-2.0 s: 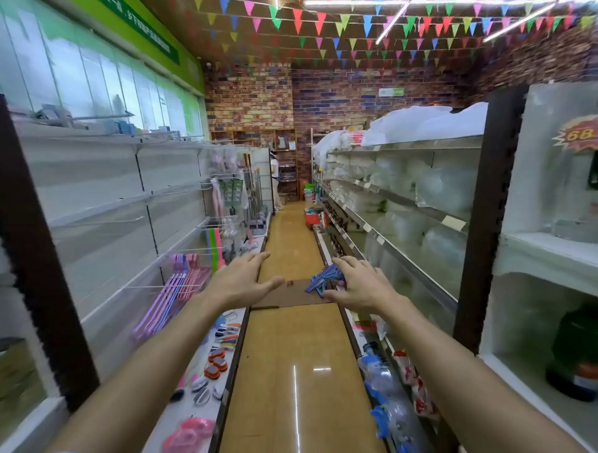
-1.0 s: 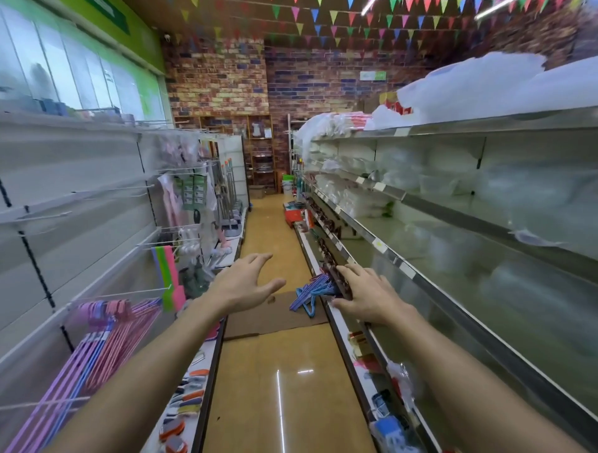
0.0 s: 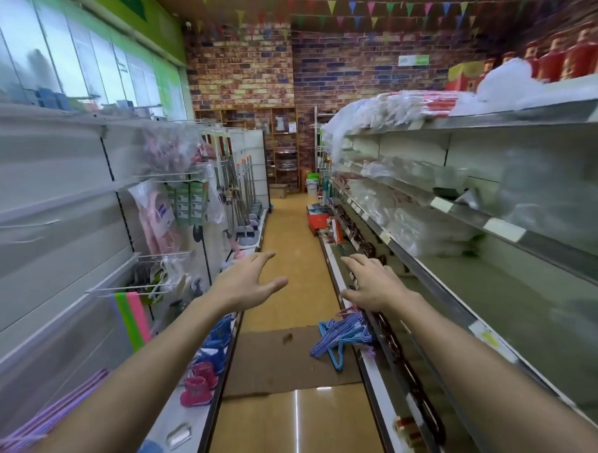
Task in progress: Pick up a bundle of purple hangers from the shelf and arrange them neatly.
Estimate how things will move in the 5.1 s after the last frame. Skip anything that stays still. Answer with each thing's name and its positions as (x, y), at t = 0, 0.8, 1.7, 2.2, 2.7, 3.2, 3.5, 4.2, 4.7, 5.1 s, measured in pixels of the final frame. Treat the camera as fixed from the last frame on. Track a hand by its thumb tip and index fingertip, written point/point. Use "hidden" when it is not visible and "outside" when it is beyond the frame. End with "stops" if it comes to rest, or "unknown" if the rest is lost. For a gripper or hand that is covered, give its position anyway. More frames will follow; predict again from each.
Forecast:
purple hanger bundle without label: (338, 333) (338, 333) (338, 333) (338, 333) (338, 333) (338, 333) (338, 333) (335, 337) (331, 328) (311, 324)
left hand: (288, 276)/(275, 248) (279, 219)/(275, 208) (294, 222)/(290, 216) (301, 249)/(298, 244) (307, 300)/(304, 293) (313, 317)/(311, 310) (316, 318)/(315, 312) (324, 326)/(323, 321) (320, 320)/(319, 318) (306, 308)/(306, 311)
right hand: (339, 290)/(342, 254) (307, 234)/(313, 217) (311, 232)/(316, 223) (321, 262)/(327, 254) (329, 308)/(334, 300) (331, 322)/(336, 313) (338, 317)/(342, 310) (345, 325)/(345, 320) (337, 316)/(338, 314) (319, 315)/(320, 314)

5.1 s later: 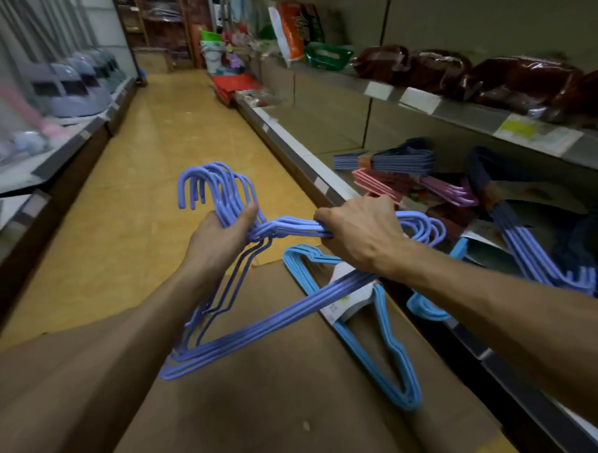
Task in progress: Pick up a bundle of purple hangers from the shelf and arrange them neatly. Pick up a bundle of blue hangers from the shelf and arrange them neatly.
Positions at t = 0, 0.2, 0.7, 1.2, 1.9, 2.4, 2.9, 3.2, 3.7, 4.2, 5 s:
purple hanger bundle without label: (285, 271) (241, 298) (220, 349) (220, 399) (199, 419) outside outside outside outside outside outside
left hand: (252, 200)/(249, 216) (220, 212)/(211, 234) (211, 266)/(204, 268) (230, 318)/(231, 298) (196, 344)/(143, 269) (115, 298)/(112, 281) outside outside outside (83, 311)/(92, 295) (388, 190)/(396, 176)
right hand: (321, 221)/(319, 217) (279, 262)/(283, 253) (227, 381)/(239, 343) (207, 427)/(214, 392) (191, 420)/(190, 408) (88, 428)/(83, 418) outside outside outside (151, 398)/(148, 406) (452, 232)/(446, 232)

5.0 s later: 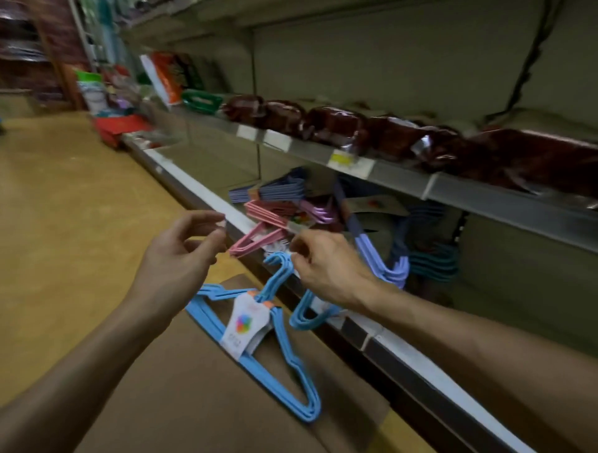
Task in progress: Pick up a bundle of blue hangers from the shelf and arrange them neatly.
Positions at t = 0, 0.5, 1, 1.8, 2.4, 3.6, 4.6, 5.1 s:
purple hanger bundle with label: (364, 222) (362, 210) (363, 211) (239, 218) (47, 310) outside outside outside
left hand: (224, 229)/(229, 216) (297, 233)/(302, 223) (302, 241)/(307, 230) (195, 233)/(194, 223) (55, 248)/(51, 249) (19, 273)/(30, 268) outside outside
right hand: (293, 253)/(293, 252) (343, 255)/(383, 244) (356, 242)/(382, 238) (283, 286)/(291, 233) (176, 360)/(158, 321) (42, 432)/(58, 414) outside outside

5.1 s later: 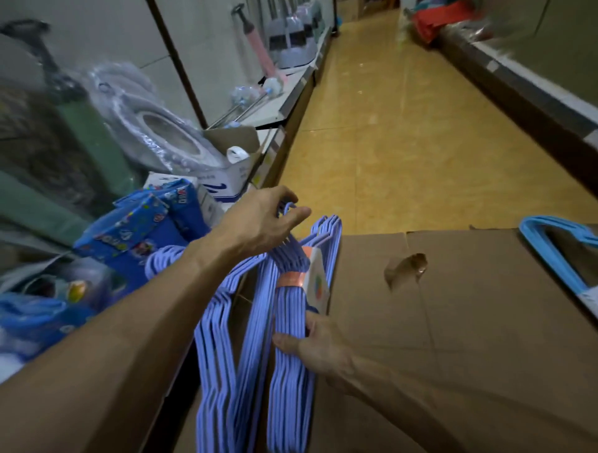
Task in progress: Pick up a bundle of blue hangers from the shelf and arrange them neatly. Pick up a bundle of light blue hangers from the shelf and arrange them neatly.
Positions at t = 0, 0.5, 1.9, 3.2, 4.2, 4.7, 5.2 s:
purple hanger bundle with label: (299, 299) (271, 311) hidden hidden (267, 315) stops
purple hanger bundle with label: outside outside outside outside (480, 127) (459, 132) (443, 131)
left hand: (310, 207)/(297, 197) (239, 225)/(238, 227) outside outside (468, 124)/(421, 136) (444, 118)/(400, 111) (423, 114)/(386, 114)
right hand: (274, 335)/(280, 325) (241, 353)/(245, 349) outside outside outside (572, 166)/(540, 185) (500, 195)/(497, 190)

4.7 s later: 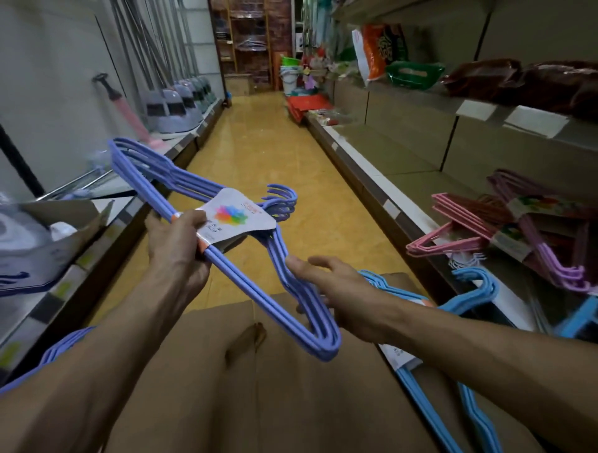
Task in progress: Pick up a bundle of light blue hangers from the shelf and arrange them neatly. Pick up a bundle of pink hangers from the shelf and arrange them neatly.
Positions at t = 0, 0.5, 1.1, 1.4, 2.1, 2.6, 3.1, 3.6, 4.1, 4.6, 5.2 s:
purple hanger bundle with label: (229, 224) (189, 231) (174, 324) (160, 347) (85, 415) outside outside outside (64, 448) stops
left hand: (207, 215)/(179, 205) (176, 215)/(161, 209) (216, 246)/(207, 229) (241, 237)/(225, 247) (115, 245)/(145, 268) (21, 315)/(9, 350) (17, 345)/(18, 343) (77, 308)/(76, 308) (294, 243)/(303, 250) (381, 244)/(393, 242) (434, 253)/(444, 247)
right hand: (282, 260)/(295, 266) (251, 283)/(244, 280) (222, 323)/(236, 326) (178, 361)/(215, 345) outside outside outside outside (276, 408)/(278, 398) (457, 296)/(447, 294) outside

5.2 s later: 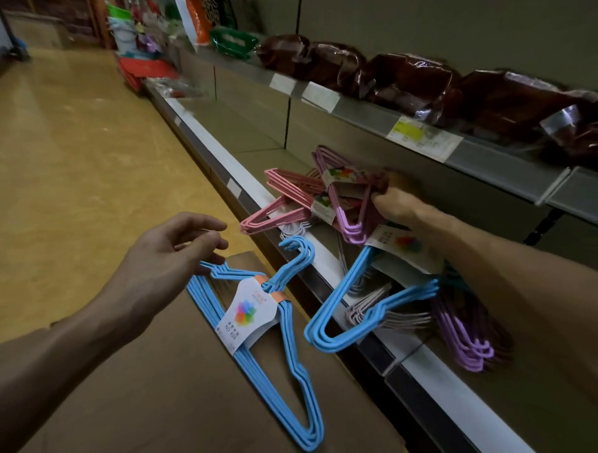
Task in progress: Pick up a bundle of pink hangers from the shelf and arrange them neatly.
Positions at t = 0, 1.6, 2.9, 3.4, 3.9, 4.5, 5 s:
light blue hanger bundle with label: (392, 262) (303, 241) outside outside outside outside outside
left hand: (217, 231)/(228, 223) (244, 312)/(233, 297) outside outside outside outside unknown
right hand: (372, 199)/(373, 197) (333, 194)/(334, 198) (64, 152)/(136, 188) (3, 78)/outside outside outside outside

